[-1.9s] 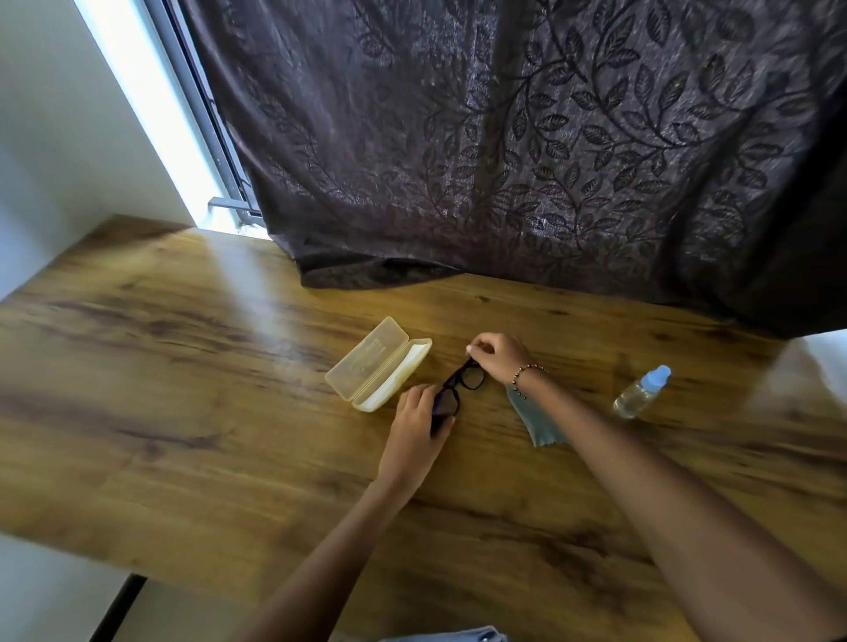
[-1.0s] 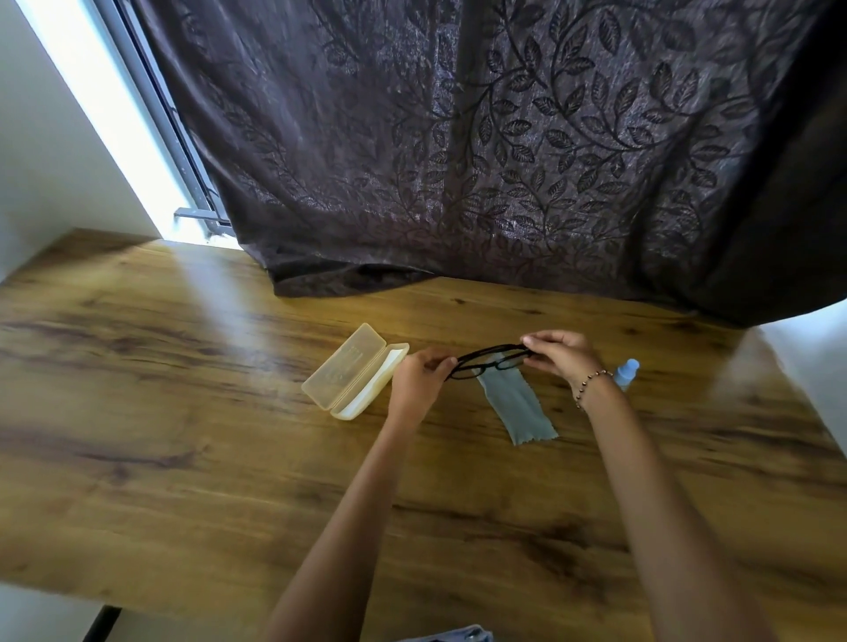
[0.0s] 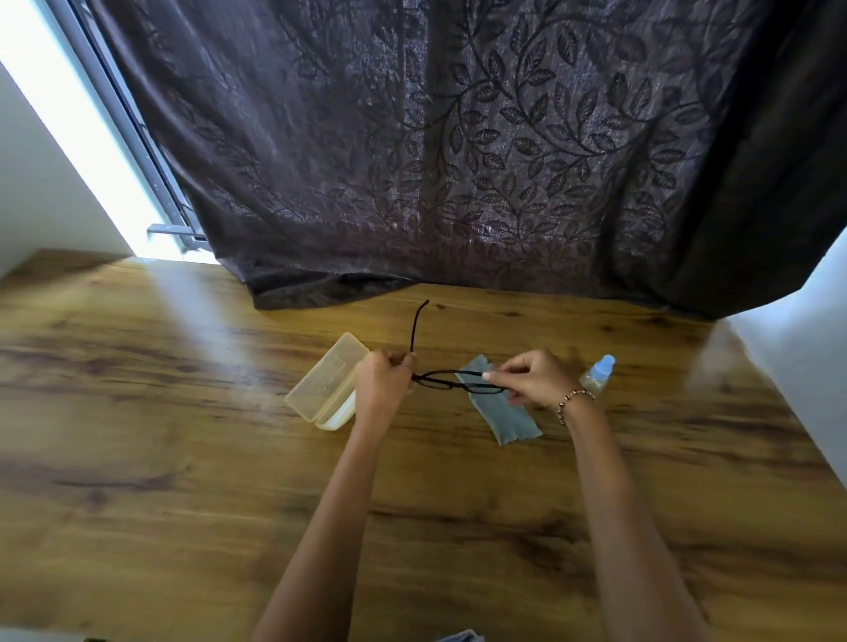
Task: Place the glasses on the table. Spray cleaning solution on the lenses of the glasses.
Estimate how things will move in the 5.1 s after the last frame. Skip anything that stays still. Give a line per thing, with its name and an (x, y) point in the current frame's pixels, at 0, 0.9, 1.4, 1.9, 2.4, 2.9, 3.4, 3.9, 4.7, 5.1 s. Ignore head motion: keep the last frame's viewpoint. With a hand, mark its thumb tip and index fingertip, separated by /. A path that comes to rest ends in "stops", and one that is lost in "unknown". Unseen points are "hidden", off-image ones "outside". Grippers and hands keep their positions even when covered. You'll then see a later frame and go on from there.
black-framed glasses: (459, 383) (476, 349) (471, 317) (470, 328) (466, 331) (469, 330) (466, 329) stops
small spray bottle with blue top: (596, 377) (596, 377) (595, 378) (594, 379) (571, 365) (500, 351) (481, 351) (468, 357) stops
left hand: (411, 353)/(409, 355) (421, 343)/(432, 331) (414, 325)/(416, 315) (412, 338)/(416, 327) (408, 341)/(412, 331) (404, 340)/(410, 326) stops
right hand: (481, 375)/(487, 378) (513, 326)/(515, 337) (575, 311)/(574, 306) (573, 386)/(614, 348) (578, 345)/(579, 313) (479, 350)/(482, 306) (469, 352)/(465, 311) (451, 362)/(448, 318) (450, 360)/(448, 308) (460, 363)/(452, 317)

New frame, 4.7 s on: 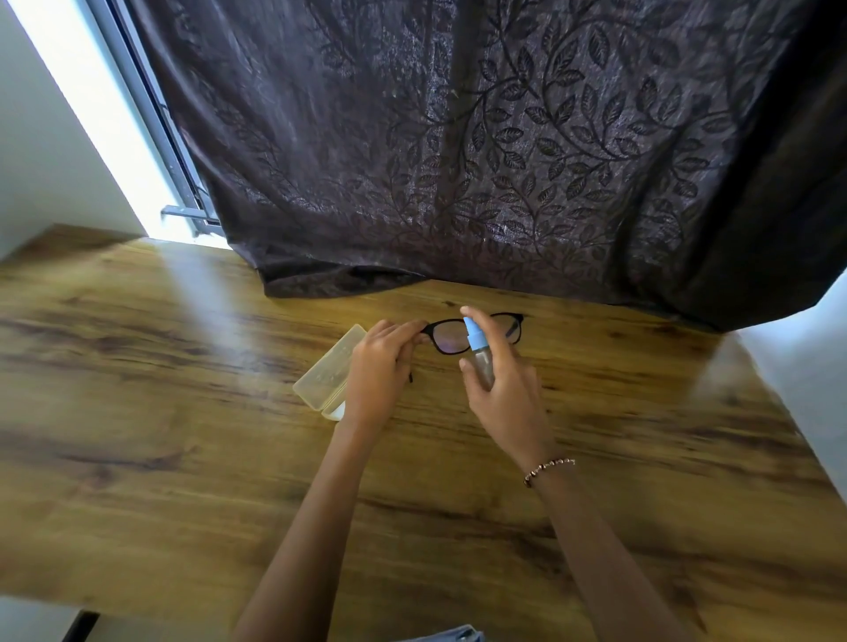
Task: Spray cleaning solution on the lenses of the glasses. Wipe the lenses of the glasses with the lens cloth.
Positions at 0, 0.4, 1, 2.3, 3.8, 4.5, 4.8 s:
small spray bottle with blue top: (480, 353) (485, 356) (480, 354) (527, 347) (594, 382) stops
grey-green lens cloth: (505, 399) (505, 399) (505, 399) (505, 399) (505, 399) (476, 373) (485, 405)
left hand: (413, 335)/(420, 321) (411, 335)/(420, 320) (413, 336)/(422, 322) (410, 336)/(417, 321) (402, 337)/(412, 319) (396, 335)/(404, 316) (410, 338)/(416, 320)
right hand: (462, 357)/(464, 305) (472, 360)/(467, 315) (465, 364)/(465, 310) (514, 355)/(512, 306) (572, 385)/(609, 362) (479, 381)/(478, 384) (499, 372)/(498, 365)

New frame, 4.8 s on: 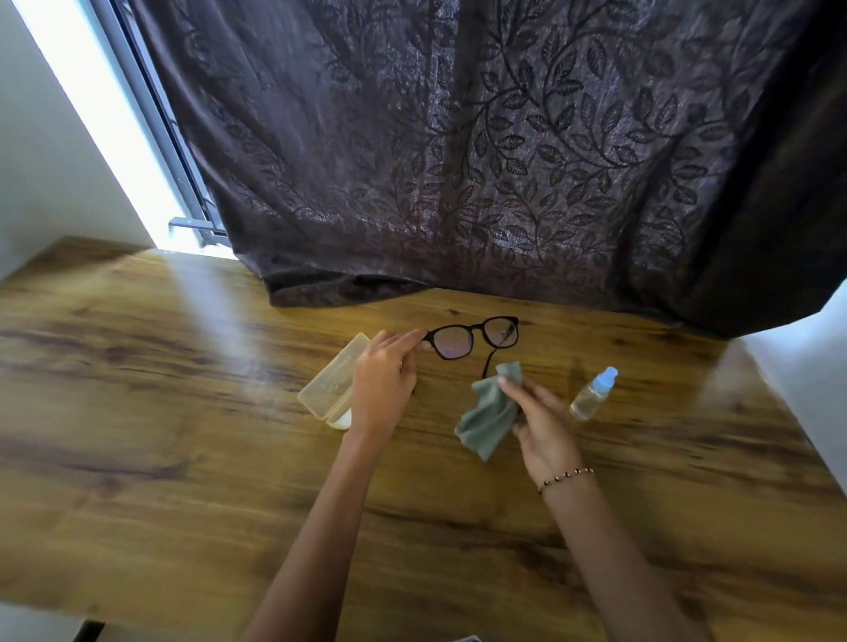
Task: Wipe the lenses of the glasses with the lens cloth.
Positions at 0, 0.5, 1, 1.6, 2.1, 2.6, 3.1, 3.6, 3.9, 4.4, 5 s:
grey-green lens cloth: (488, 413) (465, 360) (459, 334) (468, 375) (461, 363) (459, 347) (463, 354) (447, 382) (456, 365) (448, 364) (464, 357)
left hand: (414, 347)/(420, 328) (413, 346)/(422, 325) (422, 347)/(434, 326) (412, 344)/(423, 322) (405, 347)/(417, 322) (417, 345)/(431, 321) (406, 343)/(418, 317) (402, 339)/(412, 315) (405, 345)/(416, 320) (409, 340)/(415, 319) (440, 307)/(453, 332)
right hand: (502, 380)/(502, 373) (476, 375)/(470, 342) (458, 376)/(449, 341) (459, 365)/(472, 330) (443, 376)/(453, 342) (440, 372)/(448, 330) (447, 359)/(462, 321) (451, 368)/(463, 338) (450, 363)/(465, 323) (468, 355)/(465, 324) (470, 359)/(466, 334)

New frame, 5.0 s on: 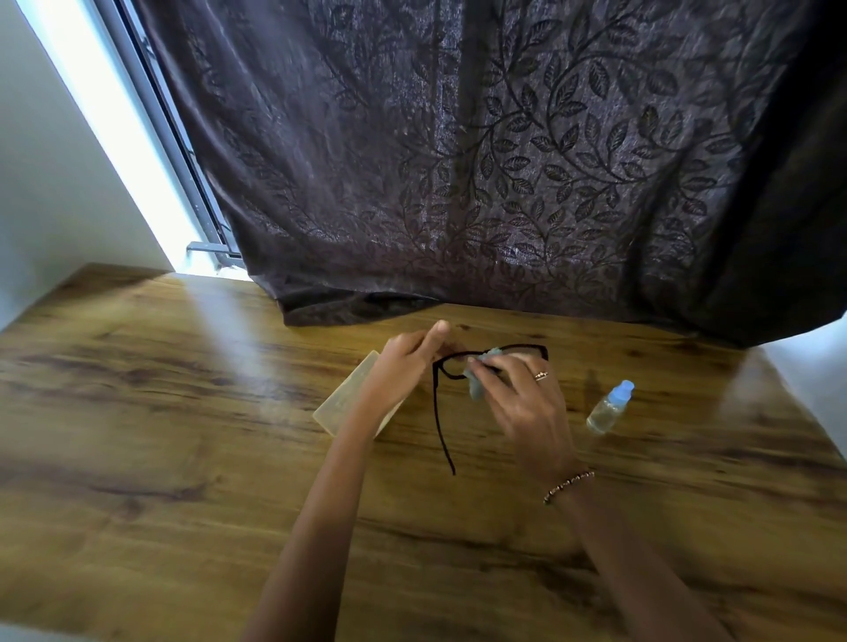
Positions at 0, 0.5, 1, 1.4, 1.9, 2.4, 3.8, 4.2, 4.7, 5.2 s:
black-framed glasses: (490, 359) (479, 365) (483, 365) (474, 357) (470, 355) (462, 346) (464, 338) (466, 331) (455, 329) (456, 335)
grey-green lens cloth: (478, 375) (479, 399) (524, 353) (506, 358) (509, 386) (506, 399) (487, 370) (489, 369) (497, 380) (525, 373)
left hand: (452, 324)/(465, 349) (480, 358)/(478, 368) (489, 352)/(487, 366) (466, 342)/(469, 354) (462, 333)/(469, 346) (452, 331)/(464, 343) (451, 325)/(459, 337) (453, 317)/(461, 330) (443, 312)/(449, 325) (437, 324)/(454, 342)
right hand: (484, 375)/(479, 351) (492, 393)/(476, 370) (519, 346)/(518, 331) (501, 377)/(491, 352) (514, 369)/(511, 336) (504, 390)/(495, 356) (503, 359)/(499, 315) (506, 352)/(501, 309) (512, 357)/(501, 320) (535, 357)/(524, 343)

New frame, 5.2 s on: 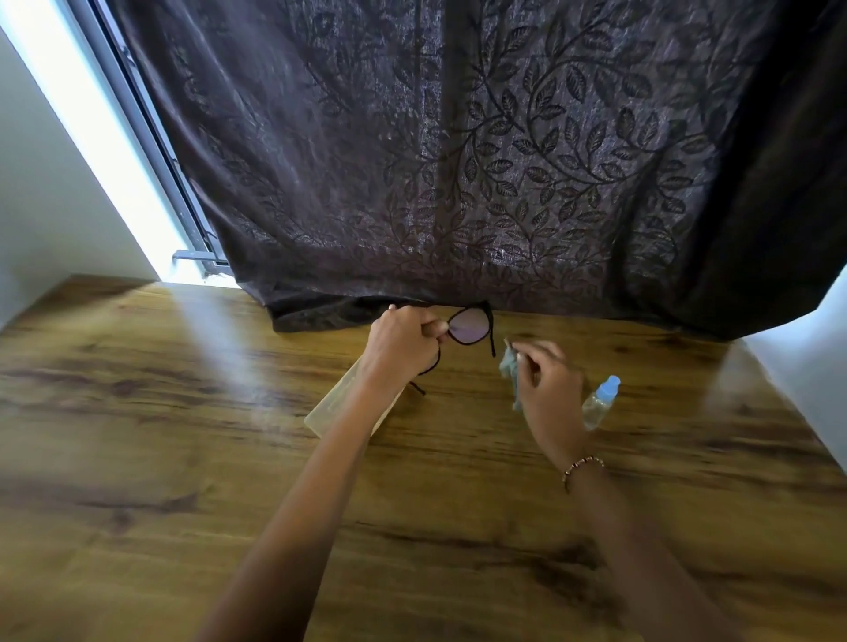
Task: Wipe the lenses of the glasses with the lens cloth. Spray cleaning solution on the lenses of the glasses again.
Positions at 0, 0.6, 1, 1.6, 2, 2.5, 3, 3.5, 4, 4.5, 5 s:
black-framed glasses: (445, 336) (458, 347) (465, 331) (461, 351) (480, 352) (484, 350) stops
small spray bottle with blue top: (598, 402) (598, 402) (598, 402) (599, 402) (600, 402) (528, 367) (487, 367) (496, 360) stops
grey-green lens cloth: (511, 371) (500, 430) stops
left hand: (425, 326)/(443, 343) (442, 336)/(455, 348) (459, 332)/(457, 318) (436, 335)/(430, 329) (449, 336)/(441, 331) (440, 343)/(437, 334) stops
right hand: (523, 355)/(512, 342) (529, 333)/(502, 341) (486, 311)/(475, 313) (537, 350)/(542, 335) (583, 403)/(614, 367) (513, 369)/(520, 329) (473, 379)/(475, 326) (477, 364)/(479, 316) (472, 371)/(474, 323) (476, 377)/(479, 323) (482, 370)/(479, 326)

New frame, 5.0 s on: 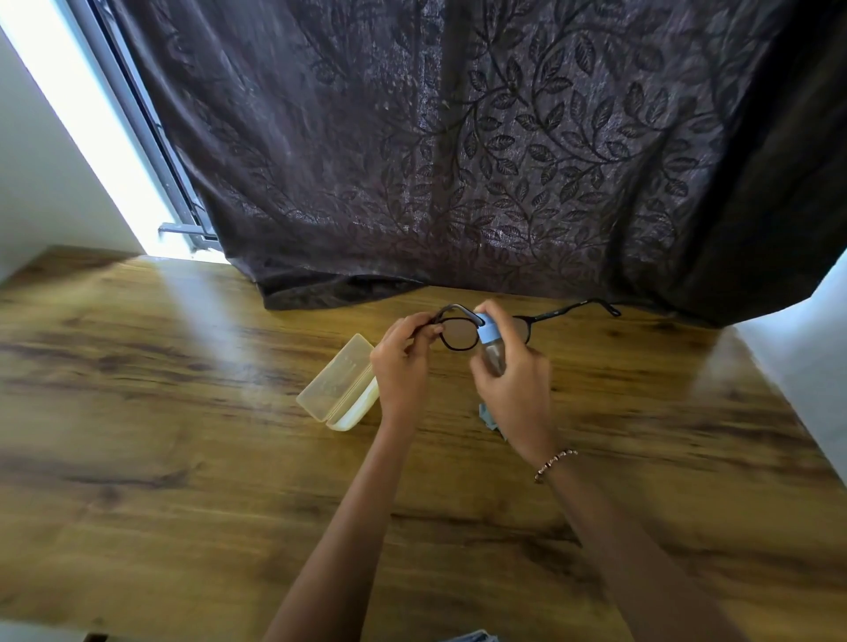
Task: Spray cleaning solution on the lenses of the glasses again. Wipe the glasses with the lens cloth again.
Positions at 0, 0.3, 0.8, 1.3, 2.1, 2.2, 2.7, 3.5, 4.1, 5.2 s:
small spray bottle with blue top: (492, 344) (519, 339) (539, 344) (538, 350) (534, 344) (532, 345) (533, 350) (559, 374) (576, 383) (582, 389)
grey-green lens cloth: (487, 416) (487, 416) (487, 416) (487, 416) (487, 416) (487, 416) (487, 416) (487, 416) (487, 416) (501, 392)
right hand: (477, 351)/(476, 306) (500, 341)/(509, 298) (518, 350)/(525, 305) (519, 362)/(523, 312) (520, 351)/(525, 301) (516, 352)/(520, 306) (521, 359)/(518, 313) (554, 365)/(564, 328) (563, 388)/(583, 360) (499, 388)/(504, 382)

